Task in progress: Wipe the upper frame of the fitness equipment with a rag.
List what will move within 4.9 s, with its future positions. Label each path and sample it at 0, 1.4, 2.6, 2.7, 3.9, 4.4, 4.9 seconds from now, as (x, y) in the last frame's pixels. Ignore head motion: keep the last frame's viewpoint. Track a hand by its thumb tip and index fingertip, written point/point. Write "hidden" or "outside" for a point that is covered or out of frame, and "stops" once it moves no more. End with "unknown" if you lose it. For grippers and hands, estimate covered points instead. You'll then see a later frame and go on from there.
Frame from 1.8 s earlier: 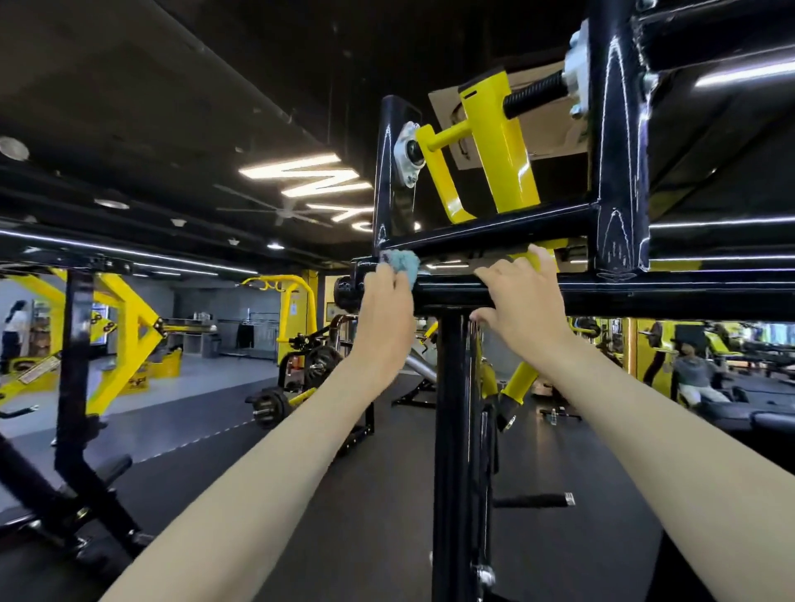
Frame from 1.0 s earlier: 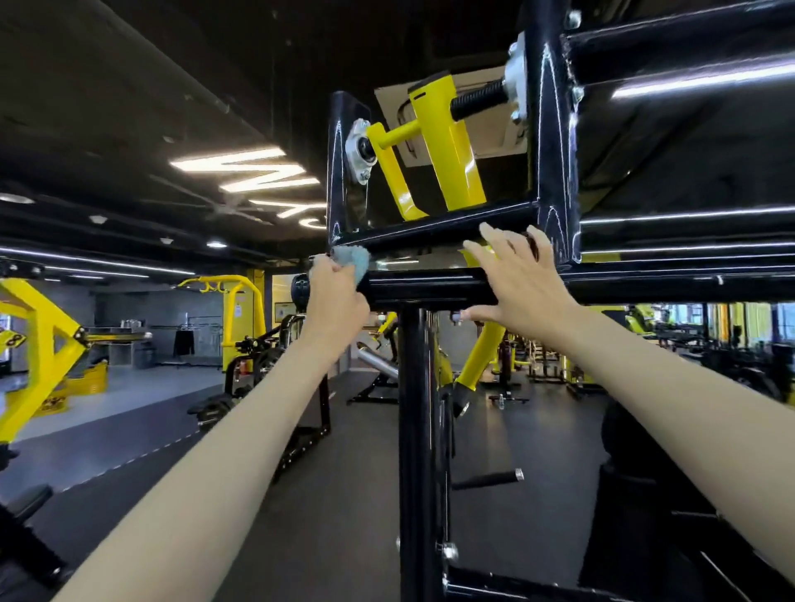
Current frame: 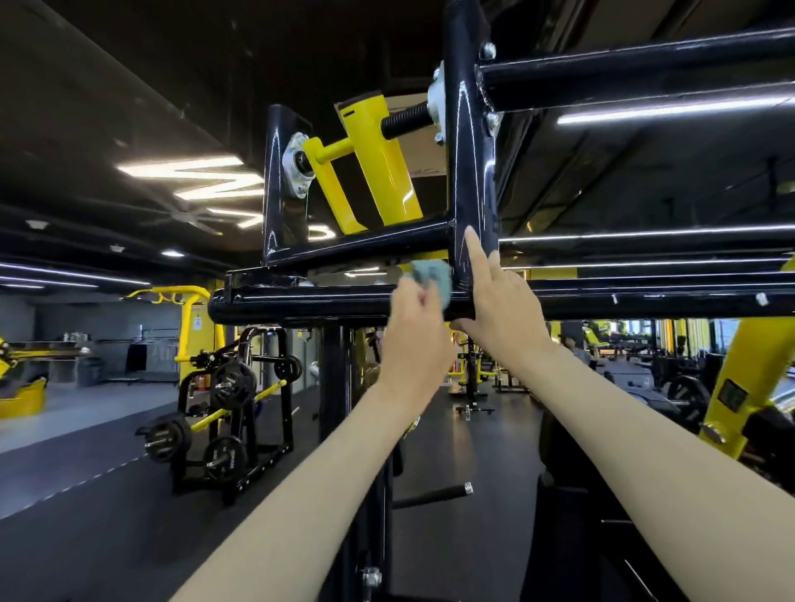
blue-green cleaning rag: (431, 279) hidden (401, 289) (444, 286) (581, 284) (632, 282) (605, 272)
left hand: (429, 319)/(431, 293) (330, 282)/(341, 274) (402, 344)/(409, 280) (447, 347)/(454, 277) (580, 344)/(589, 279) (633, 349)/(652, 281) (574, 295)/(602, 254)
right hand: (451, 321)/(474, 228) (366, 312)/(408, 295) (546, 350)/(527, 280) (588, 347)/(573, 275) (671, 314)/(672, 279) (671, 317)/(673, 286) (669, 311)/(675, 278)

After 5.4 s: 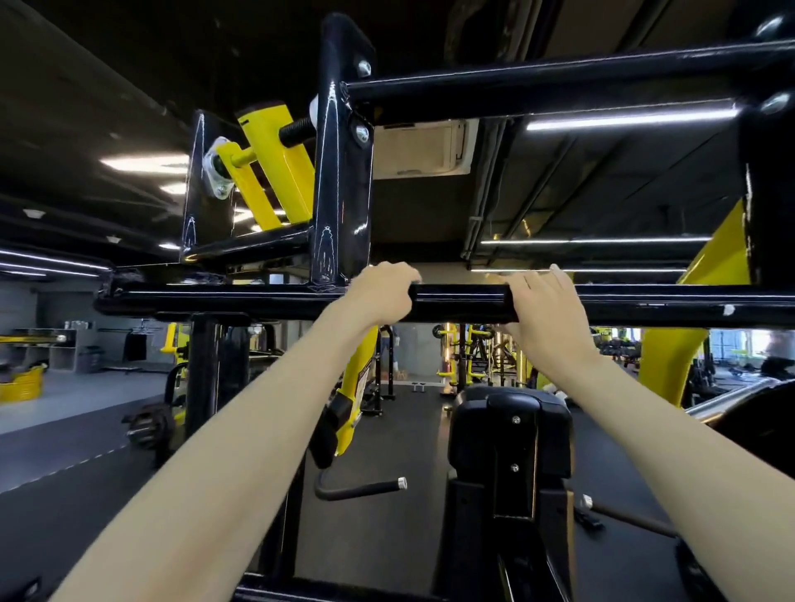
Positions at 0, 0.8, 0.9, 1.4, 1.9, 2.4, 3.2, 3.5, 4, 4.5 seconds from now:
blue-green cleaning rag: (435, 278) (425, 276) (426, 279) (498, 278) (577, 277) (616, 289) (591, 292) (575, 291) (585, 293) (552, 292)
left hand: (394, 292)/(422, 277) (411, 312)/(431, 274) (447, 313)/(459, 285) (518, 307)/(528, 282) (586, 342)/(599, 271) (613, 342)/(639, 291) (568, 340)/(601, 297) (579, 342)/(604, 290) (563, 343)/(602, 300) (518, 340)/(567, 296)
right hand: (501, 323)/(511, 290) (566, 330)/(588, 247) (590, 334)/(614, 250) (621, 320)/(624, 289) (631, 311)/(631, 288) (640, 305)/(633, 289) (623, 319)/(627, 284) (623, 322)/(632, 288) (626, 322)/(630, 281) (627, 323)/(631, 275)

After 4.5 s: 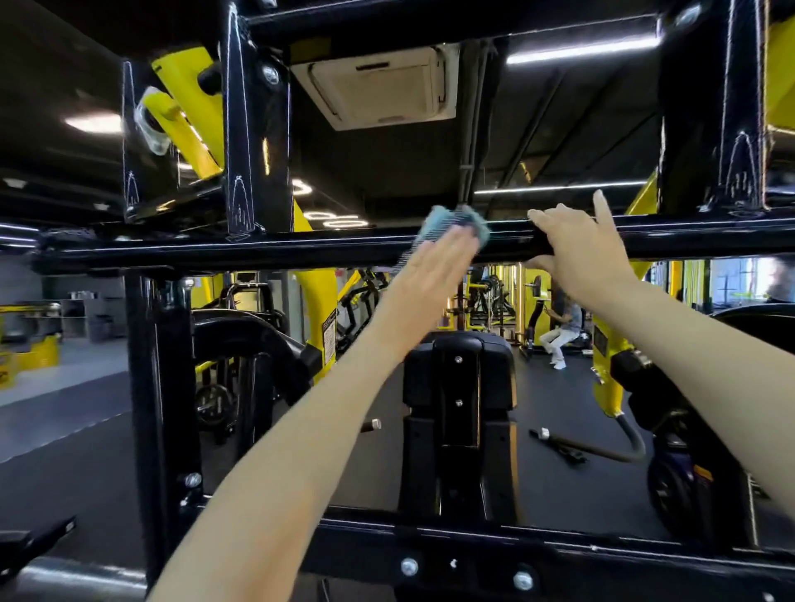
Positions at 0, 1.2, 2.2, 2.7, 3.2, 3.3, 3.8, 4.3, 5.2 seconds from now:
blue-green cleaning rag: (448, 231) (594, 246) (628, 242) (566, 247) (557, 250) (589, 245) (572, 208) (605, 219) (661, 238)
left hand: (421, 280)/(461, 235) (621, 232)/(614, 220) (668, 214)/(613, 215) (578, 208)/(548, 226) (568, 205)/(538, 218) (597, 201)/(564, 226) (618, 211)/(580, 214) (610, 211)/(591, 232) (672, 201)/(654, 203)
right hand: (527, 259)/(533, 211) (635, 253)/(636, 196) (628, 252)/(633, 207) (634, 255)/(642, 206) (627, 257)/(636, 212) (628, 254)/(636, 209) (631, 251)/(641, 214) (674, 258)/(776, 141) (672, 254)/(773, 130)

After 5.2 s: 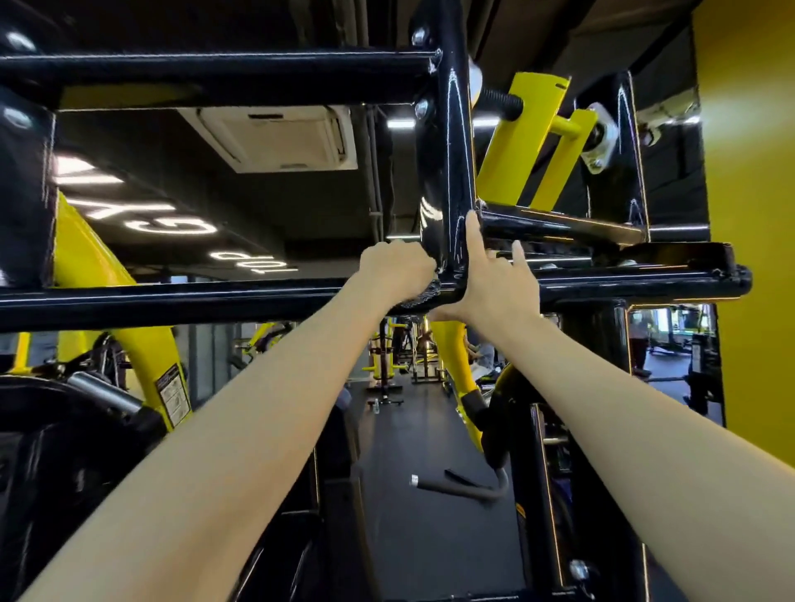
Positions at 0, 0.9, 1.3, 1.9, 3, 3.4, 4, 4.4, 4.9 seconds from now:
blue-green cleaning rag: (419, 297) (168, 300) (39, 302) (172, 285) (573, 258) (552, 290) (666, 291) (662, 287) (656, 282)
left hand: (418, 263)/(414, 265) (228, 286)/(238, 277) (29, 295)/(44, 299) (172, 327)/(174, 271) (618, 286)/(597, 260) (553, 246)/(565, 223) (674, 251)/(649, 263) (685, 268)/(661, 277) (708, 275)/(691, 278)
right hand: (418, 312)/(477, 208) (251, 330)/(246, 242) (117, 350)/(91, 263) (231, 351)/(211, 273) (609, 317)/(624, 248) (686, 239)/(705, 207) (713, 243)/(691, 241) (734, 238)/(698, 236) (727, 237)/(728, 271)

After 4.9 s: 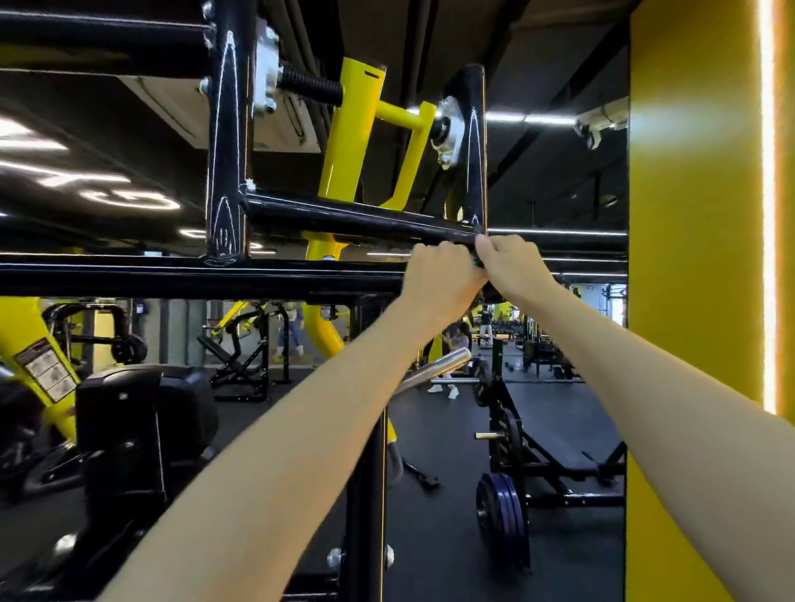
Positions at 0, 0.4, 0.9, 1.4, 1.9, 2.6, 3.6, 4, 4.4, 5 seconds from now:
blue-green cleaning rag: (423, 279) (414, 274) (292, 280) (468, 284) (423, 271) (356, 252) (288, 299) (172, 298) (30, 306) outside
left hand: (469, 275)/(461, 278) (396, 285)/(434, 253) (266, 300)/(289, 270) (436, 326)/(482, 284) (455, 315)/(455, 310) (318, 289)/(356, 245) (240, 320)/(261, 323) (144, 318)/(163, 317) outside outside
right hand: (481, 238)/(478, 272) (473, 254)/(493, 226) (492, 310)/(512, 246) (519, 305)/(502, 280) (528, 303)/(522, 290) (392, 289)/(384, 251) (327, 305)/(323, 239) (215, 304)/(186, 246) (27, 301)/(9, 245) outside

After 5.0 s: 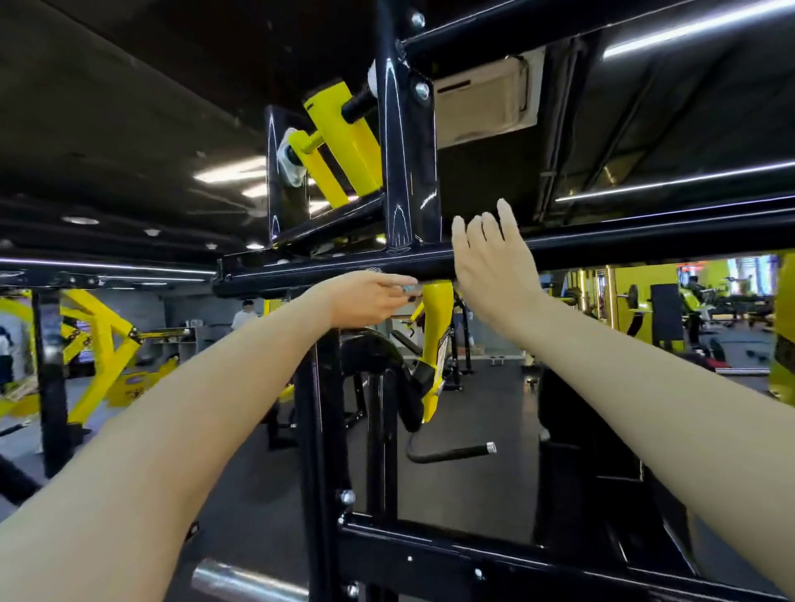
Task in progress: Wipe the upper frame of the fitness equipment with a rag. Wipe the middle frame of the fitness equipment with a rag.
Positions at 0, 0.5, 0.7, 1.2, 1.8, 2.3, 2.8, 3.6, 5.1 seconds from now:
blue-green cleaning rag: (391, 283) (334, 304) (407, 437) (479, 542) (497, 557) (480, 585) (464, 601) outside (377, 573)
left hand: (368, 298)/(386, 297) (345, 350)/(356, 327) (395, 435)/(403, 404) (456, 532)/(478, 542) (478, 567)/(487, 557) (479, 574)/(474, 551) (431, 550)/(445, 550) outside (379, 588)/(378, 562)
right hand: (472, 259)/(469, 222) (470, 303)/(452, 261) (469, 455)/(447, 414) (489, 514)/(490, 521) (511, 504)/(516, 530) (479, 527)/(485, 555) (476, 548)/(476, 548) outside (486, 534)/(480, 531)

